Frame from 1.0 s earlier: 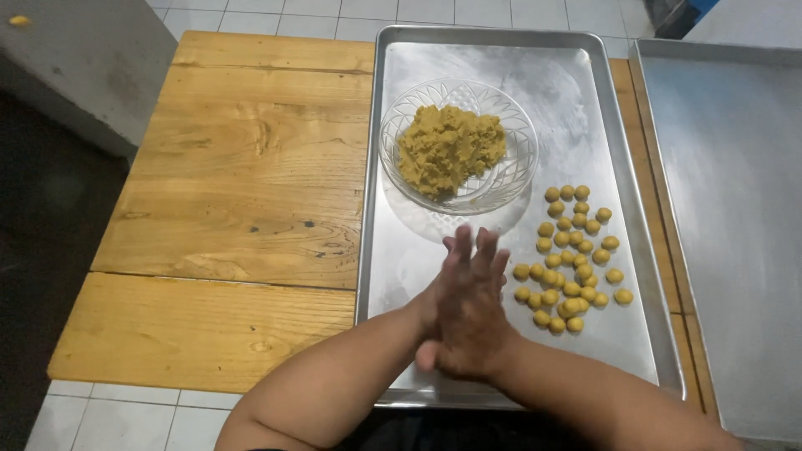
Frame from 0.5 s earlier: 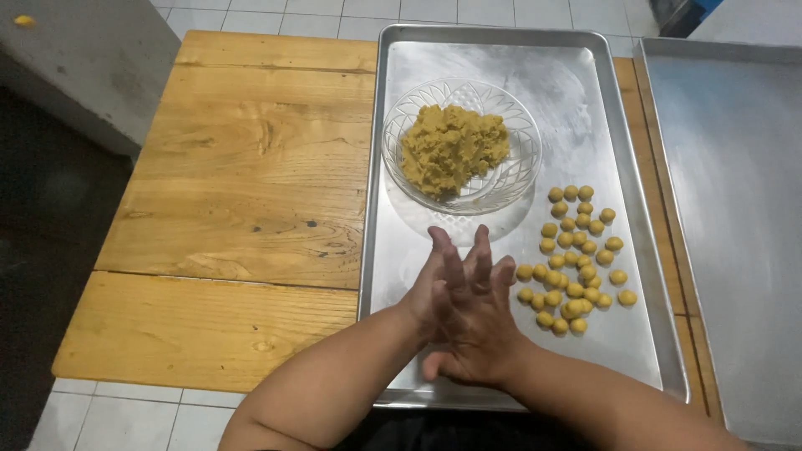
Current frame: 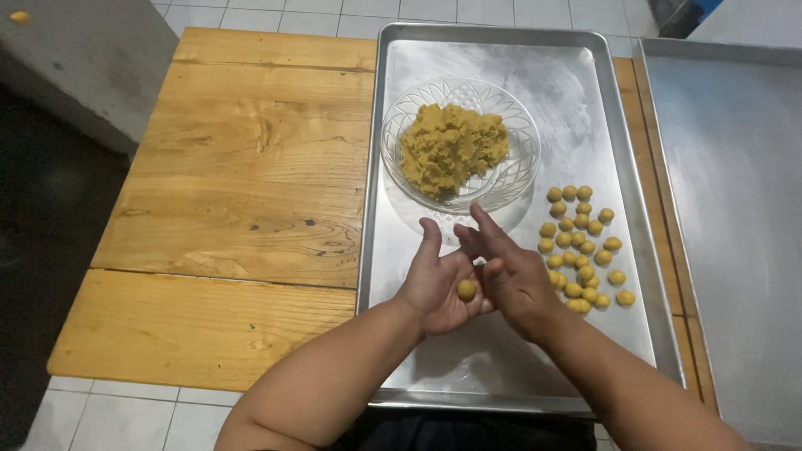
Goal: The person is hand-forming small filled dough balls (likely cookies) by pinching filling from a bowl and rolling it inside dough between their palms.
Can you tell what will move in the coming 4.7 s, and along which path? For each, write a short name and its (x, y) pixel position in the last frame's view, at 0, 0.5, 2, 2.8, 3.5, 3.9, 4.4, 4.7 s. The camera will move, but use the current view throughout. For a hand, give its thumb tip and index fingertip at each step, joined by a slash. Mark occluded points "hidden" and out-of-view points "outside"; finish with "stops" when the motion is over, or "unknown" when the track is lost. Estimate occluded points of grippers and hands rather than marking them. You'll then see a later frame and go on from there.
small yellow dough ball: (466, 289) hidden (551, 282) stops
small piece of yellow dough: hidden hidden (466, 319) (453, 275) hidden hidden hidden hidden
left hand: (416, 220)/(499, 239) (419, 215)/(482, 225) (456, 219)/(473, 220) (441, 214)/(502, 230) (417, 309)/(464, 207) (424, 340)/(454, 227) (426, 231)/(518, 228) (415, 222)/(525, 237)
right hand: (489, 280)/(471, 210) (485, 294)/(471, 287) (472, 326)/(485, 327) (487, 305)/(460, 294) (425, 347)/(438, 235) (453, 316)/(473, 214) (417, 383)/(425, 272) (444, 286)/(489, 209)

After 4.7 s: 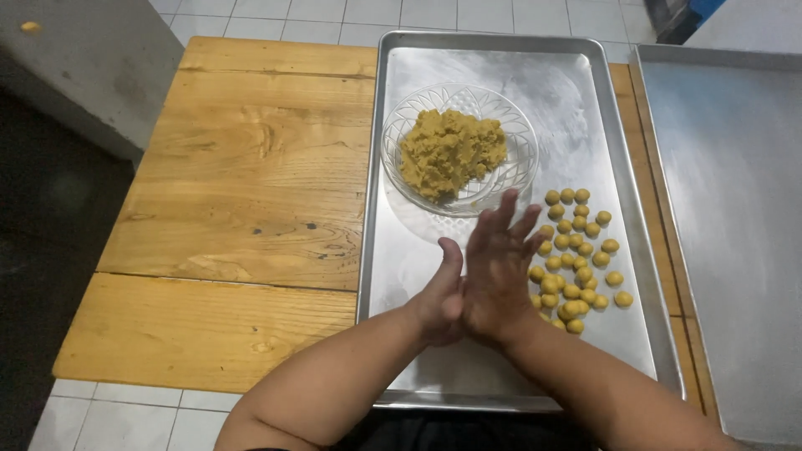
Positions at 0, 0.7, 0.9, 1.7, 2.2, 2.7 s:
left hand: (411, 226)/(520, 239) (420, 219)/(502, 238) (417, 222)/(505, 236) (418, 263)/(482, 231) (428, 224)/(514, 243) (413, 219)/(471, 227)
right hand: (440, 289)/(484, 213) (434, 333)/(457, 235) (429, 334)/(458, 231) (452, 277)/(500, 198) (435, 314)/(469, 209) (475, 309)/(446, 286)

